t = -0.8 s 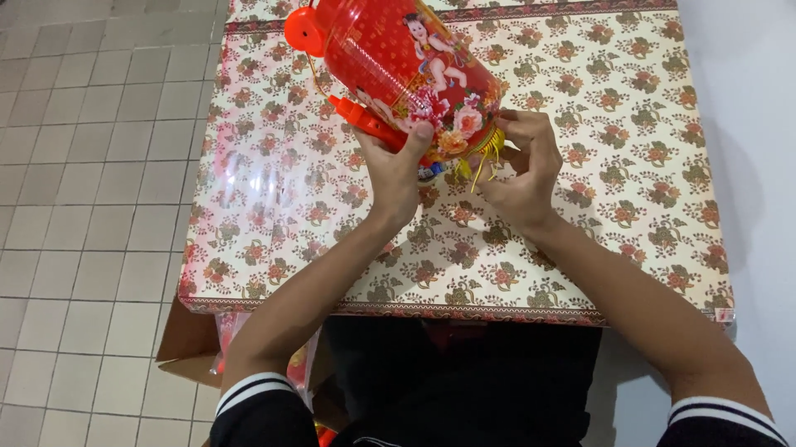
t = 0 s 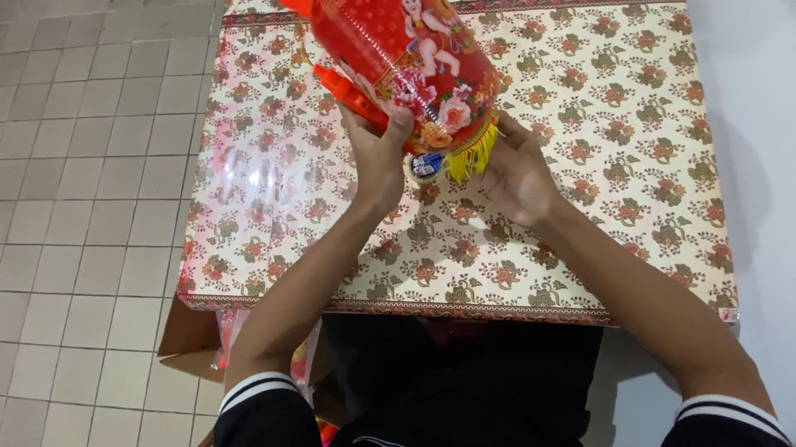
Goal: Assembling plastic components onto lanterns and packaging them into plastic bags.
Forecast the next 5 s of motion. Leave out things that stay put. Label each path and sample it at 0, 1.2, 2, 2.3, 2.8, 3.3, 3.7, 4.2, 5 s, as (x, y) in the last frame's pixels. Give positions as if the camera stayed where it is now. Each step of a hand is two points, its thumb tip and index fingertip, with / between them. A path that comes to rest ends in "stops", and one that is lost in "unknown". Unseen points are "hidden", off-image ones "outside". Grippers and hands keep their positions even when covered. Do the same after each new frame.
red plastic lantern with orange handle and yellow tassels: (405, 65) (352, 53) (502, 68) (500, 67) (475, 90) (495, 78) (464, 96) (438, 96) (471, 70)
left hand: (399, 111)/(362, 74) (332, 82)/(324, 65) (395, 89)/(413, 84) (396, 86)/(418, 102) (444, 137)/(423, 80) (367, 80)/(400, 75) (434, 138)/(418, 60) (399, 97)/(396, 70) (394, 102)/(399, 68)
right hand: (477, 136)/(469, 115) (491, 113)/(471, 130) (529, 117)/(536, 60) (537, 114)/(535, 60) (524, 141)/(495, 85) (533, 128)/(520, 79) (468, 184)/(525, 102) (498, 162)/(499, 87) (485, 159)/(528, 83)

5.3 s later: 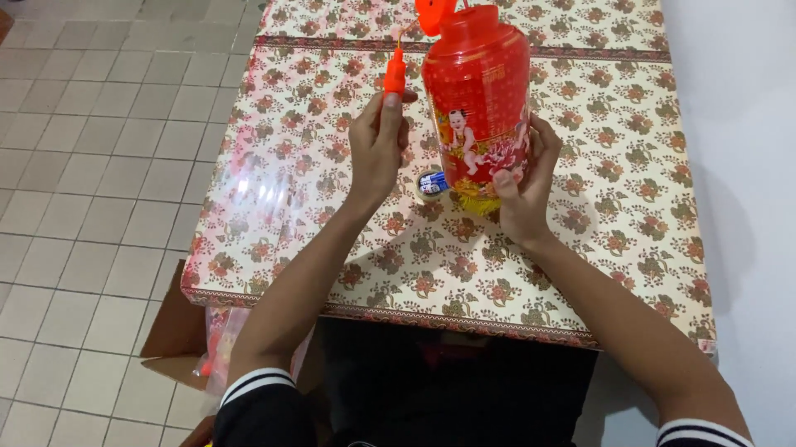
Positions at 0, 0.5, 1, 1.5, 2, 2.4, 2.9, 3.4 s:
red plastic lantern with orange handle and yellow tassels: (479, 104) (493, 107) (508, 106) (511, 135) (494, 129) (437, 78) (427, 77) (407, 71)
left hand: (389, 96)/(415, 97) (426, 126)/(434, 92) (479, 182)/(442, 98) (478, 173)/(451, 116) (466, 163)/(437, 104) (401, 108)/(385, 73) (385, 102)/(371, 83) (362, 95)/(381, 84)
right hand: (497, 172)/(533, 116) (519, 175)/(543, 121) (545, 173)/(584, 99) (569, 142)/(575, 109) (543, 138)/(553, 96) (476, 181)/(509, 123) (486, 167)/(492, 164) (475, 175)/(477, 169)

